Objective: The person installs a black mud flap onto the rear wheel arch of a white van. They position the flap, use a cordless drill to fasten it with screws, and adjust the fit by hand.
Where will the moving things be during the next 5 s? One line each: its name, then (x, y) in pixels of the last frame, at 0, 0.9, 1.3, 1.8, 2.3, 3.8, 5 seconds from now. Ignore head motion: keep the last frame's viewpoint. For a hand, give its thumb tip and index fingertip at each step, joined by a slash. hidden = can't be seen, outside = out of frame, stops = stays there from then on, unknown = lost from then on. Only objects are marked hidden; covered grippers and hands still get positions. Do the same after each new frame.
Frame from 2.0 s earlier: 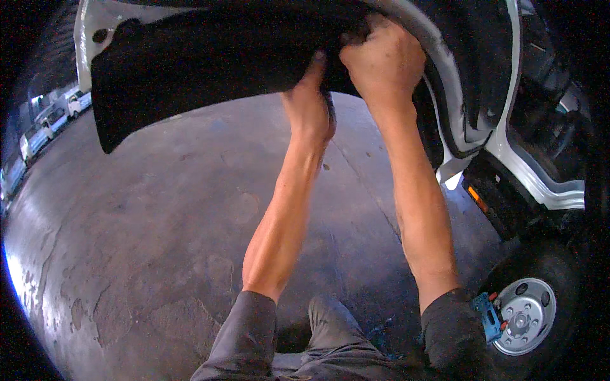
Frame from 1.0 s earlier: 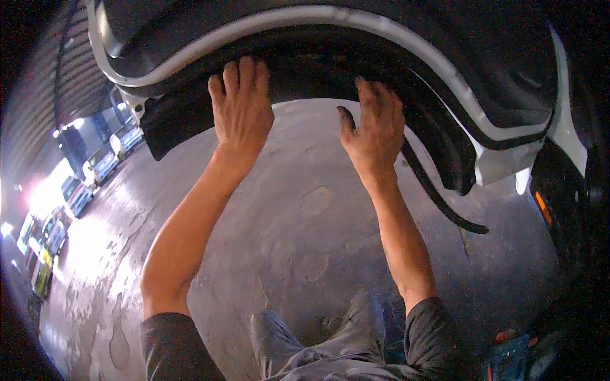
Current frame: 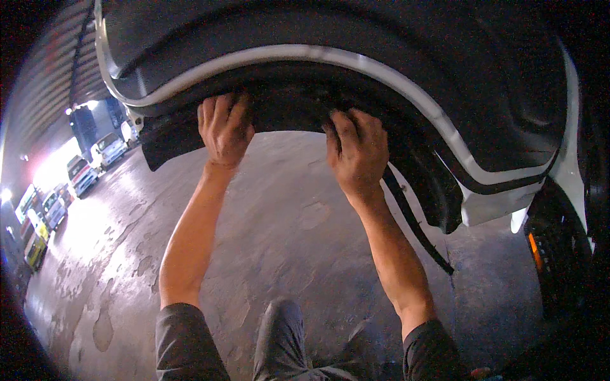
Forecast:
black curved mud flap: (300, 110) (302, 104) (312, 100) (324, 95) (331, 98) (313, 96) (310, 85)
black rubber seal strip: (348, 119) (366, 81) (370, 85) (373, 84) (381, 84) (365, 94) (354, 57)
left hand: (245, 120)/(246, 95) (289, 140)/(280, 122) (340, 134)/(349, 141) (343, 87)/(338, 82) (342, 83)/(336, 75) (318, 91)/(314, 84) (326, 92)/(321, 82)
right hand: (328, 127)/(335, 113) (362, 90)/(359, 72) (363, 87)/(365, 72) (364, 83)/(358, 66) (374, 81)/(371, 68) (362, 70)/(346, 61) (353, 60)/(354, 46)

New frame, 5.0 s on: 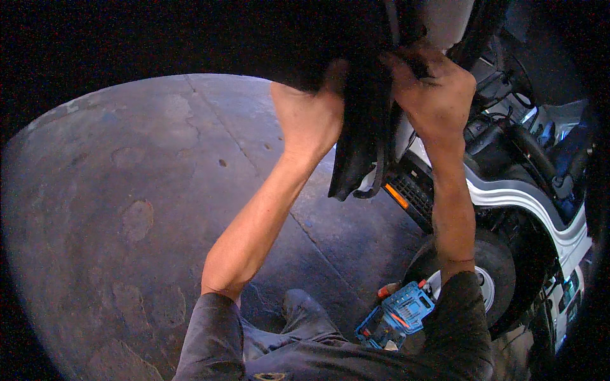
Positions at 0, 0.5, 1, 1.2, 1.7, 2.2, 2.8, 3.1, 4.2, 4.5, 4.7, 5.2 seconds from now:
black curved mud flap: (310, 46) (315, 63) (311, 68) (308, 59) (294, 57) (271, 50) (249, 41) (247, 31) (249, 39) (255, 54) (272, 62) (314, 60)
black rubber seal strip: (393, 55) (390, 60) (384, 58) (399, 61) (375, 38) (363, 44) (340, 25) outside (326, 5) (342, 42) (352, 63) (357, 83)
left hand: (340, 66)/(338, 52) (338, 76)/(329, 64) (335, 74)/(326, 57) (337, 65)/(326, 51) (312, 47)/(285, 18) (250, 39)/(224, 12) (257, 59)/(233, 26) (110, 42)/(111, 11) unknown
right hand: (392, 57)/(401, 49) (386, 56)/(393, 53) (380, 63)/(382, 50) (393, 66)/(405, 52) (362, 34)/(381, 30) (365, 64)/(378, 47) (329, 49)/(346, 17) (281, 26)/outside unknown

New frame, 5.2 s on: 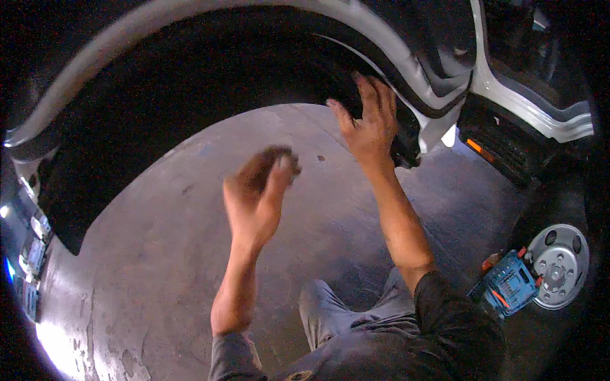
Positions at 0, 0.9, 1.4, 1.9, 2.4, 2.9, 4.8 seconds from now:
black curved mud flap: (253, 76) (284, 76) (287, 78) (290, 84) (276, 81) (280, 81) (315, 83)
black rubber seal strip: (329, 57) (367, 66) (368, 70) (364, 71) (360, 72) (357, 72) (363, 78)
left hand: (286, 164)/(287, 155) (335, 81)/(325, 70) (314, 82)/(307, 66) (326, 68)/(311, 55) (304, 63)/(291, 55) (330, 66)/(314, 64) (333, 81)/(327, 73)
right hand: (341, 96)/(357, 75) (378, 71)/(372, 60) (375, 70)/(372, 65) (378, 73)/(370, 62) (365, 78)/(359, 64) (363, 79)/(359, 69) (371, 73)/(370, 66)

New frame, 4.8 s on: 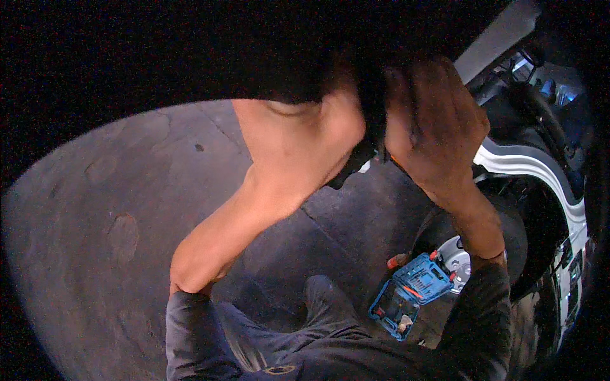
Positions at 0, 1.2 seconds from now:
black curved mud flap: (295, 57) (310, 32)
black rubber seal strip: (379, 81) (422, 78)
left hand: (313, 63)/(314, 45) (375, 66)/(310, 32)
right hand: (394, 78)/(403, 69) (422, 95)/(429, 77)

